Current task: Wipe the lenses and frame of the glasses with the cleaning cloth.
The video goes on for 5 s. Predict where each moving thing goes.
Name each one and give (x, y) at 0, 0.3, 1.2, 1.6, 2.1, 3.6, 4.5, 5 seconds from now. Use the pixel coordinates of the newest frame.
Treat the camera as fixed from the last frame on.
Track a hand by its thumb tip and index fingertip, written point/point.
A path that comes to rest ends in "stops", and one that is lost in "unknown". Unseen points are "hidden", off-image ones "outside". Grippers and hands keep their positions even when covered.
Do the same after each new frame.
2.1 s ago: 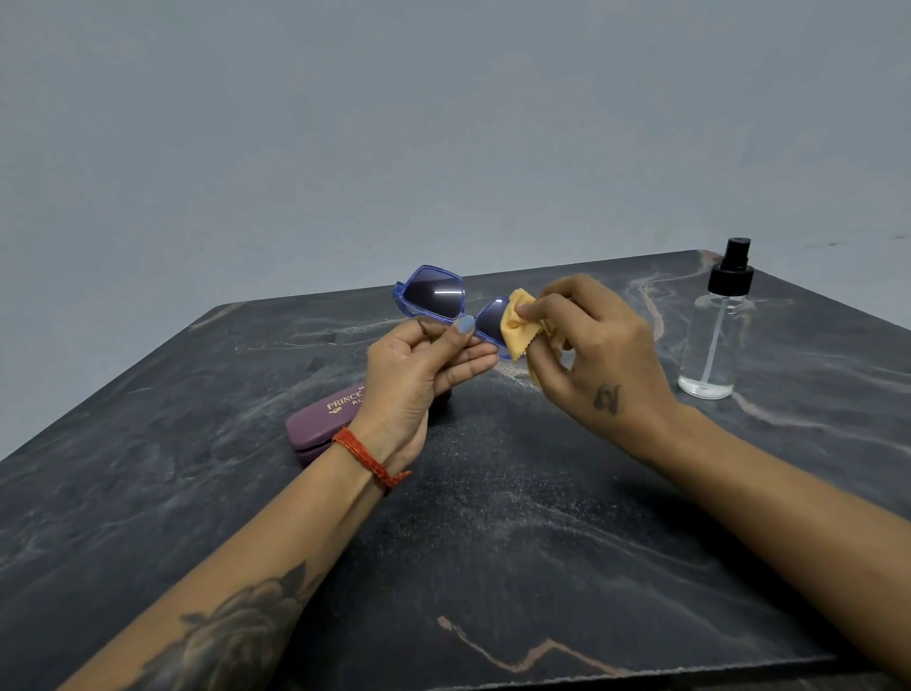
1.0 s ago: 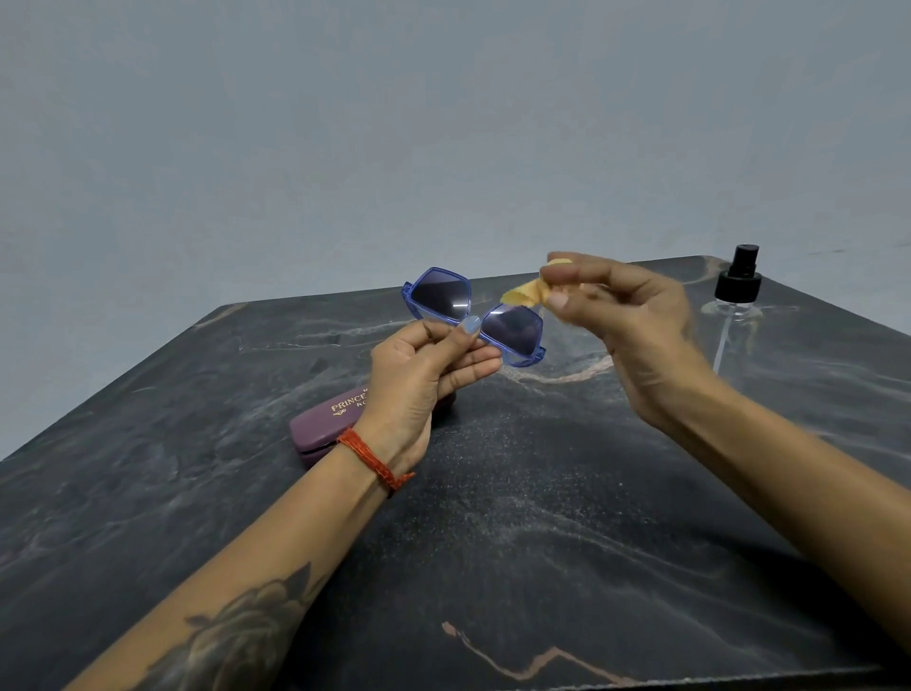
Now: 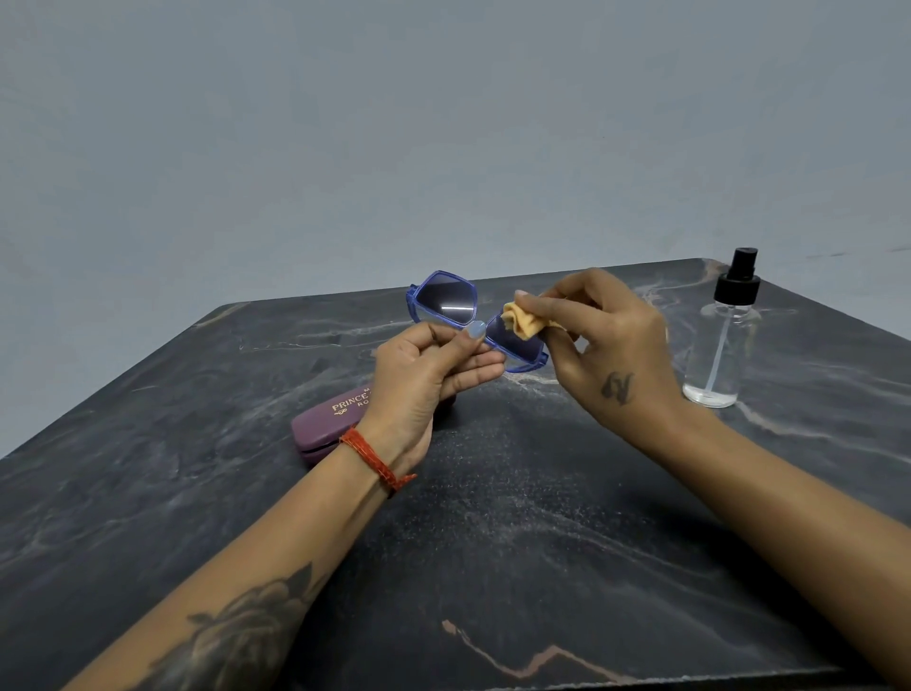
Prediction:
yellow cleaning cloth: (522, 319) (499, 343) (513, 354) (573, 287) (544, 300) (508, 356) (502, 349) (524, 342)
right hand: (541, 318)/(521, 293) (526, 332)/(494, 317) (540, 347)/(516, 342) (590, 279)/(579, 251) (546, 307)/(545, 272) (534, 347)/(504, 345) (535, 336)/(498, 330) (552, 342)/(520, 330)

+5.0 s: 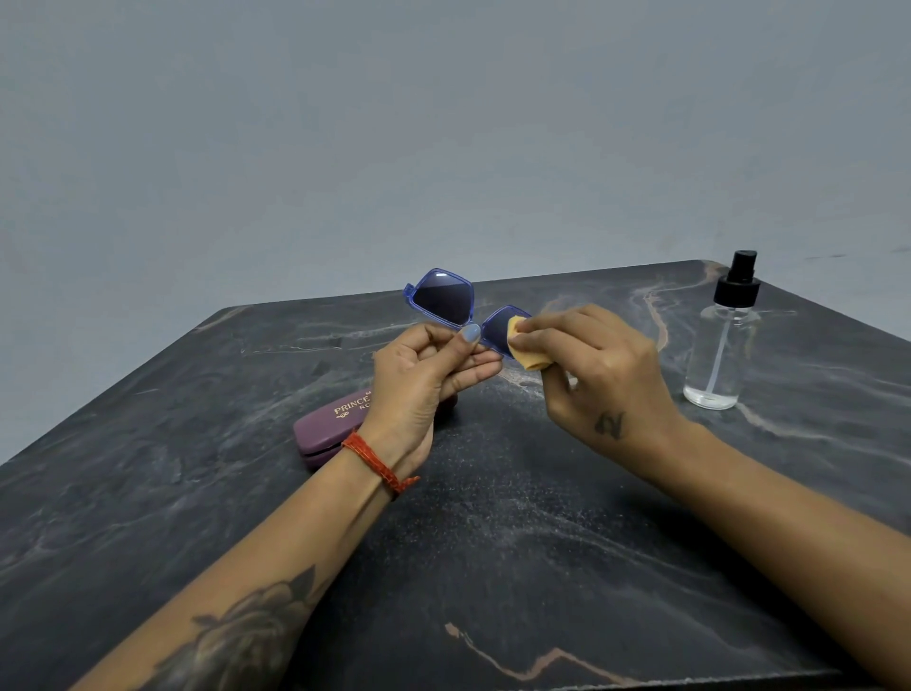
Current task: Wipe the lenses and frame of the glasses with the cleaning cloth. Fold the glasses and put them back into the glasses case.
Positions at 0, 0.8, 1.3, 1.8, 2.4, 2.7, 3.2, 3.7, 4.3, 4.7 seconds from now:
blue-framed sunglasses: (477, 318) (476, 318) (473, 312) (464, 308) (470, 318) (473, 320) (483, 322) (500, 342) (508, 363) (530, 370)
yellow cleaning cloth: (525, 345) (526, 333) (501, 363) (554, 329) (520, 475) (528, 471) stops
left hand: (474, 331)/(473, 343) (475, 334)/(473, 342) (473, 329)/(471, 340) (463, 329)/(462, 337) (474, 342)/(471, 343) (480, 347)/(477, 342) (485, 347)/(485, 341) (430, 306)/(456, 307) (463, 346)/(472, 342) (494, 363)/(493, 352)
right hand: (554, 345)/(521, 333) (557, 332)/(526, 321) (527, 353)/(501, 354) (541, 334)/(543, 326) (528, 478)/(528, 457) (538, 442)/(540, 445) (547, 346)/(544, 333) (565, 326)/(566, 288) (561, 366)/(544, 342) (589, 343)/(566, 356)

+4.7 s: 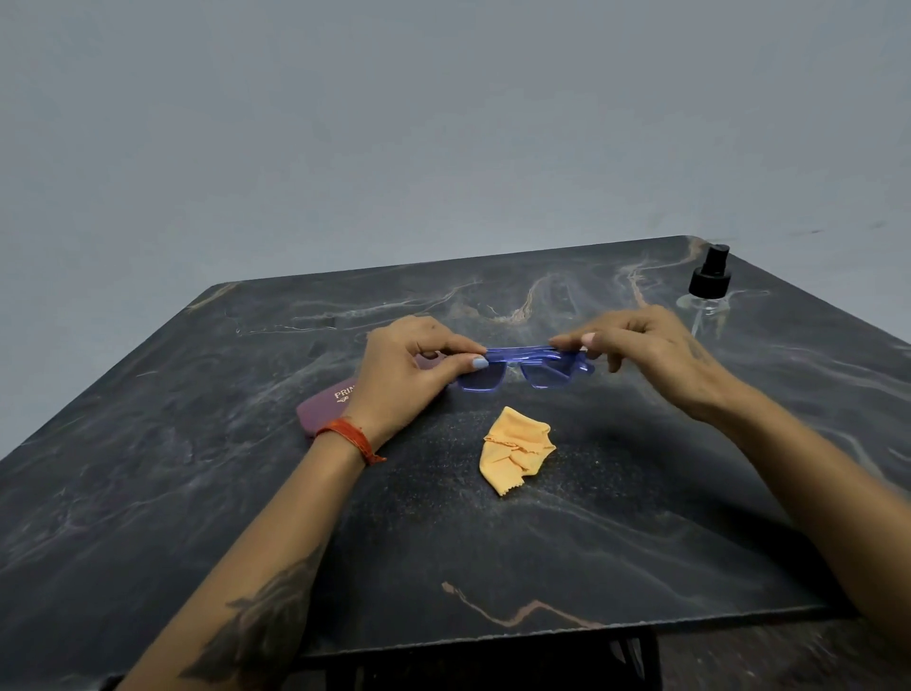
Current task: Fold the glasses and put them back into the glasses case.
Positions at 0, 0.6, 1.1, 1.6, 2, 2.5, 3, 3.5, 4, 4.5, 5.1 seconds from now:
blue-framed sunglasses: (518, 366) (544, 394) (542, 400) (535, 404) stops
yellow cleaning cloth: (514, 449) (514, 449) (514, 449) (513, 453) (509, 436) (491, 462) (527, 477) (522, 462) (532, 487) (518, 490) (518, 490)
left hand: (486, 353)/(484, 342) (512, 400)/(510, 401) (501, 396)/(509, 390) (511, 412)/(516, 391) (507, 425)/(514, 413) (498, 441)/(504, 430) (466, 482)/(478, 462) (466, 471)/(472, 454) (458, 506)/(475, 503) (441, 448)/(440, 432) (373, 441)/(347, 341)
right hand: (573, 334)/(552, 345) (599, 397)/(602, 407) (583, 407)/(578, 405) (517, 421)/(521, 416) (537, 400)/(536, 394) (512, 411)/(523, 429) (580, 439)/(555, 424) (575, 446)/(568, 406) (618, 462)/(583, 466) (575, 421)/(540, 414) (371, 414)/(365, 356)

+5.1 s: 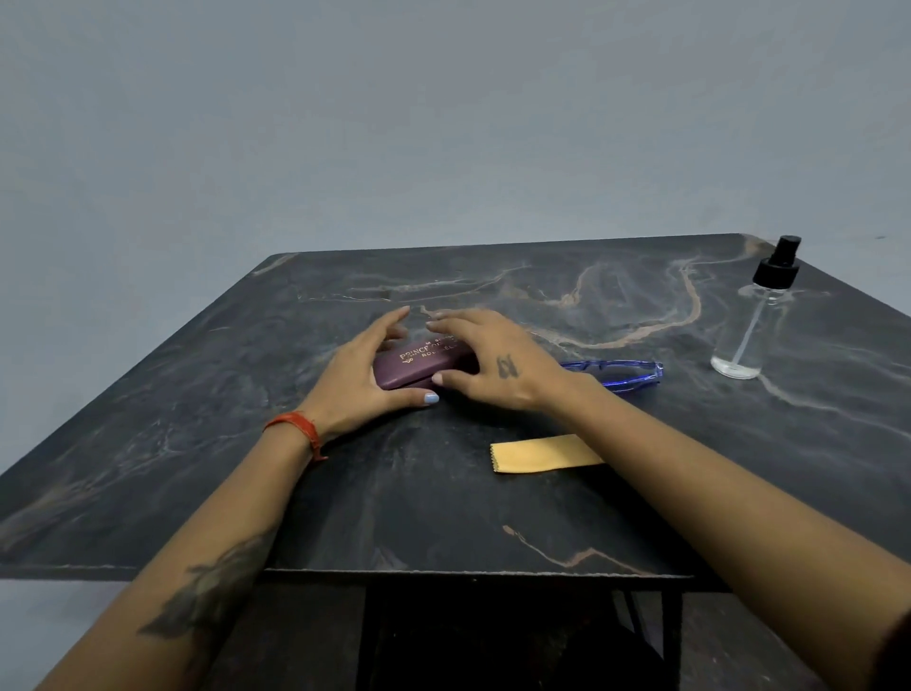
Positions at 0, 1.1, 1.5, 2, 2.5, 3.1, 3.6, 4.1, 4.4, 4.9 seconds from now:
blue-framed sunglasses: (606, 375) (606, 375) (606, 375) (606, 375) (606, 375) (606, 375) (606, 375) (606, 375) (606, 375) (580, 378)
yellow cleaning cloth: (558, 453) (558, 453) (558, 453) (581, 453) (587, 443) (439, 365) (441, 371) (435, 372) (447, 372) (447, 372)
right hand: (434, 375)/(430, 322) (428, 299)/(440, 322) (465, 312)/(457, 289) (554, 460)/(534, 428) (555, 449)/(550, 444) (418, 365)/(413, 358) (469, 354)/(438, 340) (498, 354)/(466, 363) (546, 321)/(521, 303) (596, 406)/(577, 379)

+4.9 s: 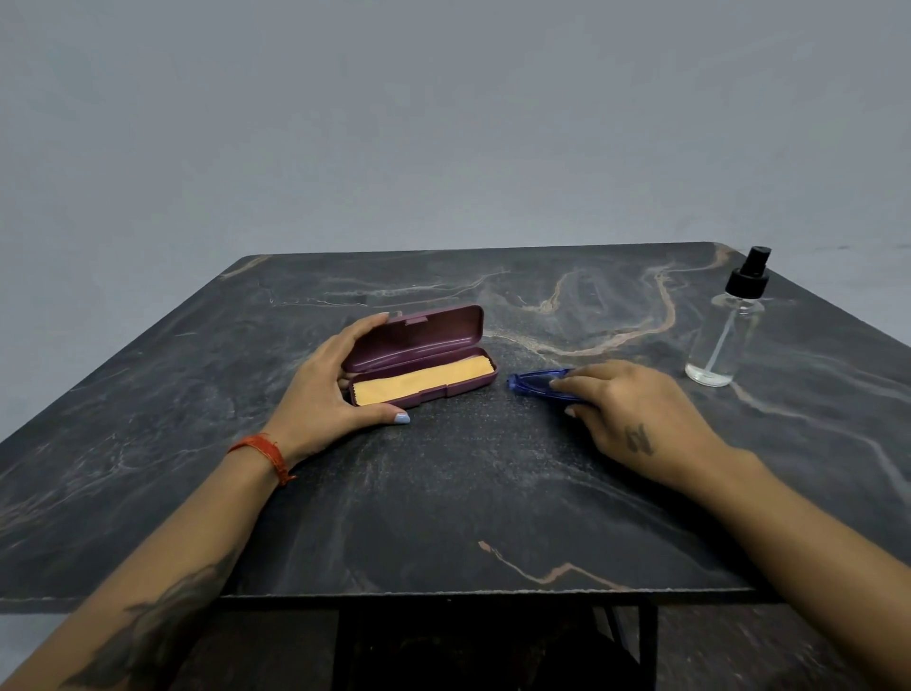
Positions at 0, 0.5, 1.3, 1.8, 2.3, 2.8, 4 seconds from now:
blue-framed sunglasses: (558, 386) (548, 364) (419, 366) (413, 380) (423, 379) hidden hidden
purple glasses case: (419, 365) (419, 366) (412, 362) (413, 363) (415, 367) (425, 374) (479, 371)
left hand: (410, 414)/(391, 310) (411, 415)/(391, 310) (418, 418)/(393, 308) (413, 416)/(393, 312) (411, 414)/(396, 327) (403, 393)/(401, 366) (456, 399)/(458, 354)
right hand: (574, 414)/(555, 387) (567, 379)/(561, 376) (435, 384)/(424, 381) (450, 401)/(419, 391) (464, 327)/(460, 303) (450, 356)/(457, 342) (501, 396)/(505, 337)

